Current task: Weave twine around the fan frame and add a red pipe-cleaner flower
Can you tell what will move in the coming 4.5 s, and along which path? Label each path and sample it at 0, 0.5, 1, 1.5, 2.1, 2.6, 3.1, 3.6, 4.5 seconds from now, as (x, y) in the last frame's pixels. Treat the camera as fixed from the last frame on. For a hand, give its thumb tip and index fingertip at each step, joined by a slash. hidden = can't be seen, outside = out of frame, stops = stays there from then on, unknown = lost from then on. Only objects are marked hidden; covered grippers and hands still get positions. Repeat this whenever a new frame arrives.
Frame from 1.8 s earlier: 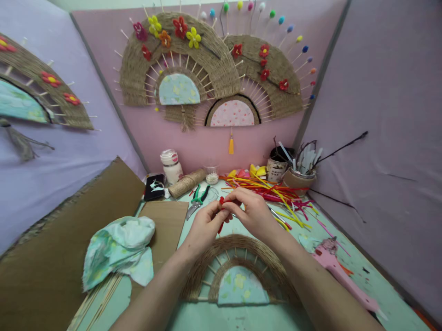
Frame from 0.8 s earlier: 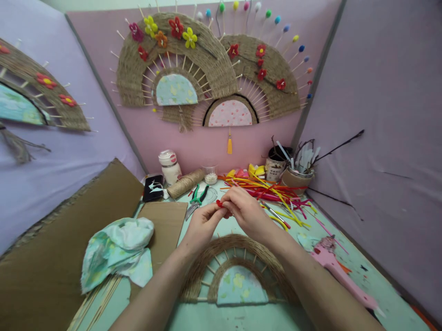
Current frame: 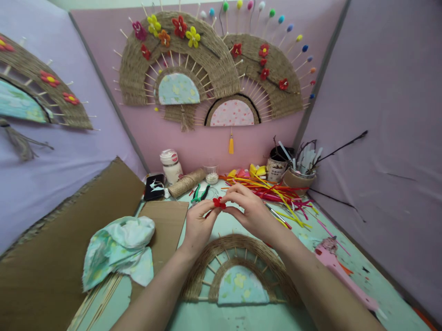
red pipe-cleaner flower: (218, 203) (220, 202) (220, 201) (222, 204) (221, 205) (224, 208) (225, 211) (226, 211) (225, 207)
left hand: (222, 206)/(226, 205) (223, 206)/(228, 206) (222, 204)/(225, 209) (225, 207)/(227, 214) (219, 207)/(224, 209) (221, 212)/(225, 211) (224, 210)/(228, 219) (227, 213)/(224, 224) (218, 204)/(221, 196)
right hand: (226, 207)/(220, 204) (226, 202)/(222, 205) (221, 212)/(222, 203) (224, 204)/(225, 209) (227, 203)/(228, 208) (227, 207)/(230, 214) (230, 205)/(226, 206) (229, 204)/(220, 200) (230, 202)/(224, 203)

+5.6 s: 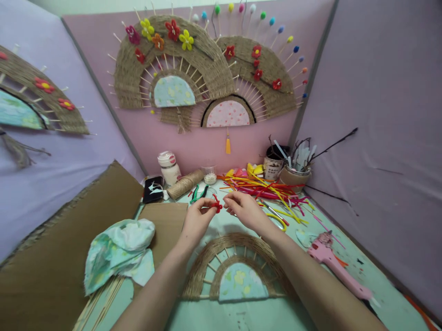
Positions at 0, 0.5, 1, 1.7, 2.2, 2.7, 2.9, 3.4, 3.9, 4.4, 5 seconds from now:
red pipe-cleaner flower: (217, 206) (210, 227) (204, 234) stops
left hand: (219, 207)/(218, 205) (211, 228)/(211, 221) (202, 232)/(206, 227) (201, 230)/(202, 227) (200, 230)/(204, 228) (199, 230)/(205, 229) (200, 231)/(205, 229) (200, 232)/(205, 230) (190, 222)/(194, 218) (193, 225)/(197, 221) (191, 223)/(193, 225)
right hand: (226, 200)/(223, 205) (234, 233)/(228, 229) (236, 255)/(230, 254) (240, 251)/(236, 250) (246, 212)/(245, 216) (233, 193)/(230, 191) (236, 189)/(234, 189) (230, 190)/(231, 191) (208, 195)/(210, 200) (193, 222)/(195, 227) (220, 192)/(222, 193)

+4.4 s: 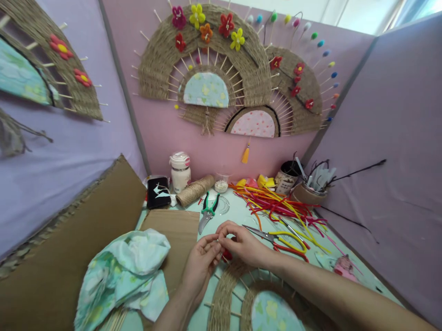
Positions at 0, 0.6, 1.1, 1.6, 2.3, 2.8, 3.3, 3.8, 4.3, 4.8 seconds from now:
bunch of thin white flower stamens: (218, 238) (217, 242) (217, 241) (217, 242) (216, 247) (235, 256) (238, 261) (238, 262) (241, 271) (241, 252)
left hand: (222, 244)/(220, 237) (216, 240)/(215, 242) (215, 238)/(214, 241) (216, 242)/(216, 241) (215, 241)/(216, 240) (235, 256)/(234, 265) (240, 262)/(240, 269) (243, 264)/(240, 272) (243, 271)/(241, 277) (234, 258)/(235, 252)
right hand: (220, 239)/(222, 245) (235, 203)/(237, 203) (239, 201)/(237, 204) (223, 238)/(223, 244) (223, 248)/(212, 245) (241, 252)/(234, 251) (241, 257)/(238, 263) (240, 260)/(237, 264) (241, 268)/(236, 267) (251, 254)/(247, 258)

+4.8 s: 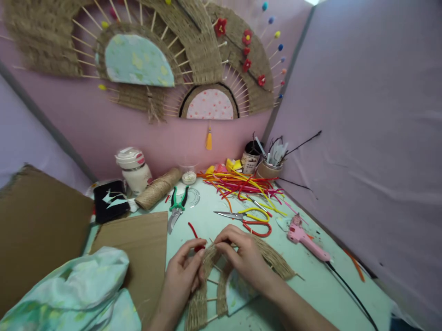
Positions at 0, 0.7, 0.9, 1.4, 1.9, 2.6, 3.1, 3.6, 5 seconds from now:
bunch of thin white flower stamens: (210, 244) (210, 247) (209, 248) (209, 251) (209, 250) (197, 244) (195, 240) (194, 243) (194, 244)
left hand: (203, 251)/(206, 244) (207, 259)/(205, 244) (207, 258)/(208, 250) (207, 257)/(210, 254) (208, 257)/(210, 254) (195, 245)/(196, 244) (195, 245)/(197, 244) (193, 244)/(193, 242) (191, 243)/(191, 242)
right hand: (218, 243)/(215, 248) (214, 253)/(210, 255) (216, 252)/(210, 254) (250, 207)/(247, 203) (259, 193)/(258, 194) (231, 208)/(232, 211) (200, 244)/(201, 245) (214, 228)/(212, 229) (258, 191)/(258, 195)

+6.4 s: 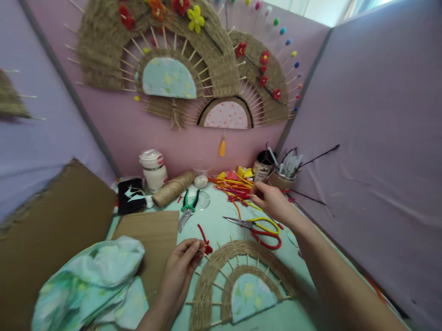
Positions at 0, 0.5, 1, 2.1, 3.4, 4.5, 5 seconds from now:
bunch of thin white flower stamens: (202, 246) (199, 247) (206, 253) (202, 261) (200, 248) (197, 245) (192, 242)
left hand: (200, 242)/(200, 242) (196, 242)/(196, 240) (205, 248)/(204, 248) (203, 256)/(204, 255) (203, 250)/(206, 246) (192, 243)/(194, 240) (188, 242)/(190, 239)
right hand: (252, 196)/(252, 197) (210, 254)/(204, 261) (212, 243)/(207, 244) (207, 248)/(199, 251) (204, 245)/(205, 247) (200, 247)/(195, 238) (194, 246)/(193, 244)

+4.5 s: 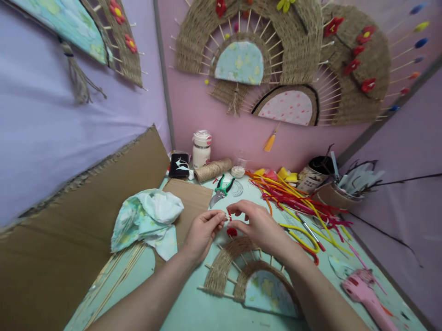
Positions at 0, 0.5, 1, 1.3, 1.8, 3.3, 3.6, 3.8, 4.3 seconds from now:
bunch of thin white flower stamens: (228, 218) (224, 214) (229, 218) (233, 222) (231, 220) (231, 228) (232, 220) (231, 220) (229, 220)
left hand: (225, 214)/(225, 214) (221, 212)/(222, 211) (229, 218)/(230, 216) (232, 225)/(235, 229) (229, 220)/(230, 224) (231, 235)/(230, 236) (232, 219)/(233, 223) (231, 219)/(230, 224) (229, 218)/(224, 227)
right hand: (231, 220)/(227, 212) (224, 218)/(224, 216) (234, 217)/(234, 222) (239, 224)/(237, 228) (236, 216)/(233, 217) (230, 229)/(231, 232) (232, 217)/(232, 222) stops

